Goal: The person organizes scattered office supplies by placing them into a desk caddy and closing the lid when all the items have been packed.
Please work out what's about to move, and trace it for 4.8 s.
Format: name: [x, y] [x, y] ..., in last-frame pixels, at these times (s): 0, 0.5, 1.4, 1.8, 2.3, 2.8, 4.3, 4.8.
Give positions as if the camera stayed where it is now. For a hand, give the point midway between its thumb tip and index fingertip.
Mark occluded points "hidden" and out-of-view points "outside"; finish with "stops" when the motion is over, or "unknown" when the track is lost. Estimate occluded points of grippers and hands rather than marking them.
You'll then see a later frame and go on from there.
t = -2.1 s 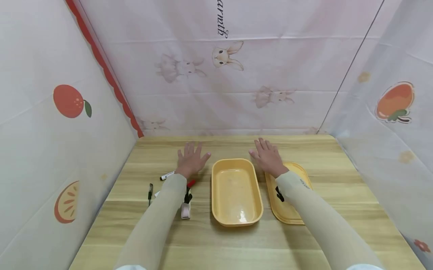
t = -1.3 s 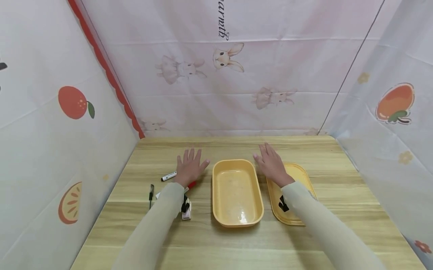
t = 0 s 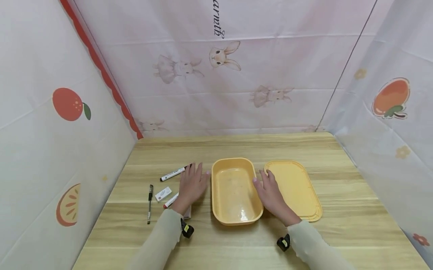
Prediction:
red-capped white marker: [179, 196] [179, 196] [179, 196] [179, 196] [179, 196] [176, 194] [183, 179] [204, 175]
left hand: [202, 165] [194, 174] [175, 186] [169, 192] [171, 196] [174, 194] [182, 181] [204, 178]
right hand: [254, 173] [252, 184] [253, 190] stops

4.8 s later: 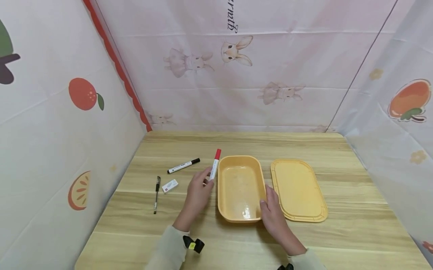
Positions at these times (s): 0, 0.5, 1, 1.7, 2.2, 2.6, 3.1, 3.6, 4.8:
red-capped white marker: [214, 169] [238, 175] [245, 179] [251, 187] [257, 189] stops
left hand: [211, 173] [236, 177] [243, 182] [251, 190] [256, 193] [257, 193] [250, 184] [221, 170] [181, 166]

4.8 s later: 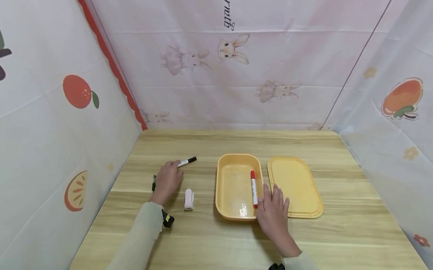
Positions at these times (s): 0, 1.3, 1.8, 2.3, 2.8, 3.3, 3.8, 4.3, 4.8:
black-capped white marker: [180, 164] [181, 165] [181, 165] [190, 157] [200, 155] [209, 160] [225, 168] [237, 176] [246, 185]
left hand: [178, 165] [178, 164] [178, 164] [186, 157] [197, 155] [206, 159] [222, 167] [236, 174] [245, 181]

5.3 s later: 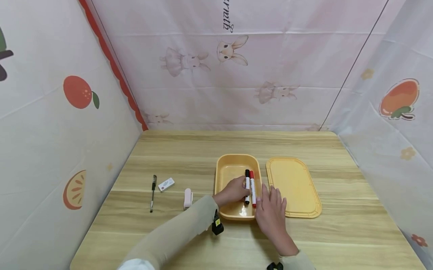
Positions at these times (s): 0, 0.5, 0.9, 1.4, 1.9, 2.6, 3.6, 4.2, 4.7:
left hand: [248, 187] [248, 189] [243, 177] [231, 162] [206, 155] [178, 168] [153, 187] [152, 189] [151, 191]

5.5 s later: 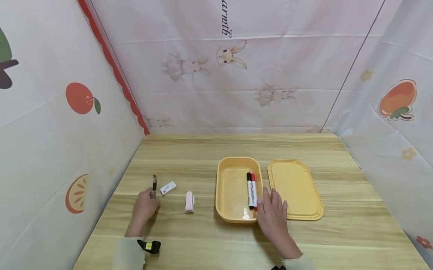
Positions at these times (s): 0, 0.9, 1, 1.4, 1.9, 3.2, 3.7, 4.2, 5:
thin black gel pen: [154, 194] [179, 173] [184, 172] [206, 169] [232, 174] [245, 192] stops
left hand: [155, 197] [176, 174] [182, 173] [203, 170] [228, 176] [244, 196] [241, 186] [234, 176] [199, 189]

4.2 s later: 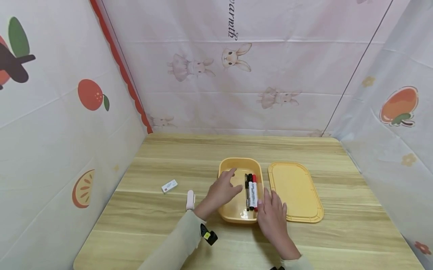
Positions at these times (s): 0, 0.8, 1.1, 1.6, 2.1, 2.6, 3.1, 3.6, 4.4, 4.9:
small pale pink stapler: [190, 200] [191, 201] [192, 201] [192, 201] [191, 199] [201, 189] [222, 180] [236, 179] [241, 181] [244, 184]
left hand: [236, 176] [202, 188] [193, 198] [192, 202] [189, 200] [199, 190] [221, 180] [235, 179] [240, 180] [244, 182]

